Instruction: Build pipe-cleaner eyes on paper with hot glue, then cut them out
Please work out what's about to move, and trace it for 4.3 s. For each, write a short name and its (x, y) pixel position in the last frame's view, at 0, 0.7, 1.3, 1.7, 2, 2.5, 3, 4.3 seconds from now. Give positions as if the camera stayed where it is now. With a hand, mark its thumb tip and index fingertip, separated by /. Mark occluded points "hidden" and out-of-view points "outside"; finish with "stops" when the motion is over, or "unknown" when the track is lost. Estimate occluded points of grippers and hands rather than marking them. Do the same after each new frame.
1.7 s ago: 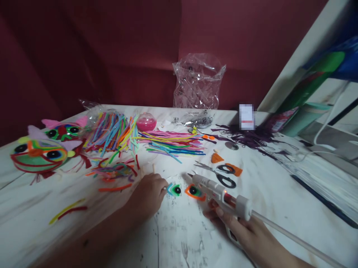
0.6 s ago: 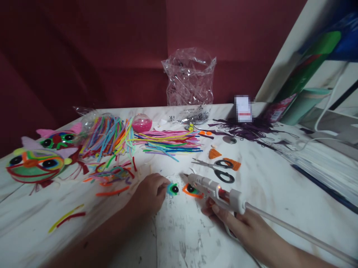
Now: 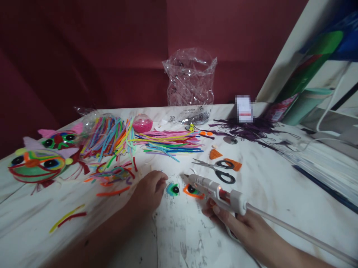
white hot glue gun: (219, 194) (219, 193) (219, 194) (219, 194) (219, 194) (220, 194) (220, 194) (264, 191)
left hand: (162, 185)/(167, 183) (165, 188)/(170, 190) (169, 190)/(174, 187) (163, 183)/(167, 187) (167, 188)/(172, 188) (167, 190)/(172, 189) (166, 190)/(172, 188) (161, 187)/(166, 190)
right hand: (213, 205)/(208, 211) (213, 204)/(208, 211) (213, 204)/(209, 213) (213, 204)/(207, 210) (213, 204)/(209, 213) (213, 206)/(207, 211) (213, 206)/(209, 215) (267, 177)/(264, 176)

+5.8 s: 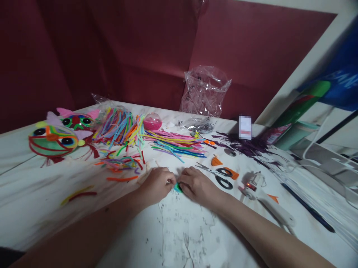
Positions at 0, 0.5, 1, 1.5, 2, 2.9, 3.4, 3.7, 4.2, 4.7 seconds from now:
left hand: (171, 183)/(176, 187) (172, 184)/(177, 187) (172, 185)/(176, 187) (172, 185)/(176, 187) (166, 175)/(171, 178) (165, 184)/(174, 190) (165, 186)/(177, 188) (165, 185)/(177, 188) (165, 182)/(173, 184) (166, 177)/(171, 180)
right hand: (181, 185)/(179, 188) (181, 187)/(178, 187) (181, 187)/(179, 189) (180, 190)/(178, 188) (180, 189)/(179, 188) (180, 189)/(180, 190) (179, 189)/(180, 189) (190, 180)/(180, 181) (190, 175)/(182, 174) (201, 154)/(202, 159)

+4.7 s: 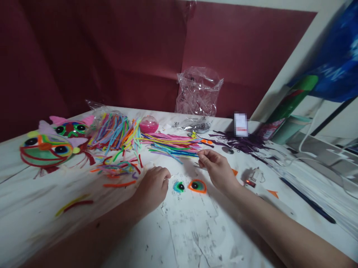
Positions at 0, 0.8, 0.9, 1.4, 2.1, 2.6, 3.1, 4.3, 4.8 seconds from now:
short cream pipe cleaner: hidden hidden hidden hidden hidden (179, 166) (186, 173) (185, 175) (183, 179)
left hand: (164, 180)/(169, 182) (166, 175)/(169, 176) (165, 170)/(166, 169) (152, 148)/(150, 149) (163, 168)/(161, 170) (182, 168)/(178, 163) unknown
right hand: (198, 153)/(199, 159) (197, 155)/(201, 163) (202, 150)/(204, 162) (208, 148)/(208, 154) (210, 150)/(207, 148) (194, 163)/(195, 166) (186, 170)/(187, 178) (189, 171)/(188, 179) (189, 175)/(187, 185)

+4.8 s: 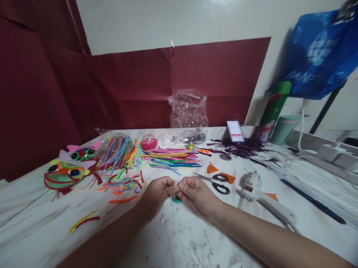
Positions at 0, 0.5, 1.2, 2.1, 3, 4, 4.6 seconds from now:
short cream pipe cleaner: (176, 188) (177, 187) (177, 182) (173, 202) stops
left hand: (178, 187)/(175, 192) (176, 182)/(172, 190) (178, 185)/(173, 193) (169, 196)/(173, 200) stops
right hand: (178, 183)/(180, 193) (182, 175)/(180, 185) (179, 180)/(183, 186) (188, 207)/(194, 211) (189, 212)/(193, 216) (187, 209)/(180, 209) (187, 212)/(183, 214)

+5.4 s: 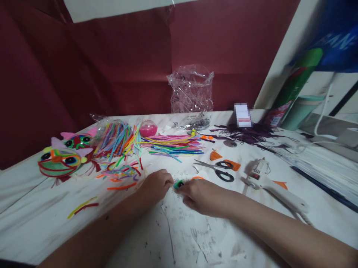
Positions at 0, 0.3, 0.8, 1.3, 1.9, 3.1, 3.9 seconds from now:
short cream pipe cleaner: (173, 188) (174, 187) (174, 185) (180, 178) (176, 181) (169, 182) (175, 183)
left hand: (169, 183)/(172, 188) (169, 183)/(177, 186) (169, 185)/(171, 188) (177, 180)/(176, 183) (176, 175)/(175, 185) (164, 177)/(166, 183) (172, 188)/(175, 189)
right hand: (186, 199)/(182, 201) (186, 200)/(182, 201) (186, 193)/(186, 199) (180, 184)/(184, 192) (183, 187)/(183, 193) (185, 179)/(183, 186) (188, 184)/(184, 191)

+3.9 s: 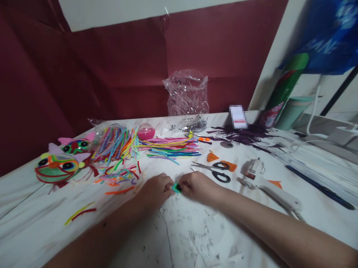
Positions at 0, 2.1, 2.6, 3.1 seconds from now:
white hot glue gun: (262, 184) (271, 184) (243, 165) (184, 173)
left hand: (170, 191)/(173, 192) (160, 194)/(161, 199) (176, 195)/(173, 189) (168, 193)/(168, 190)
right hand: (185, 187)/(182, 193) (273, 191)/(278, 192) (246, 176)/(239, 174) (194, 185)/(193, 192)

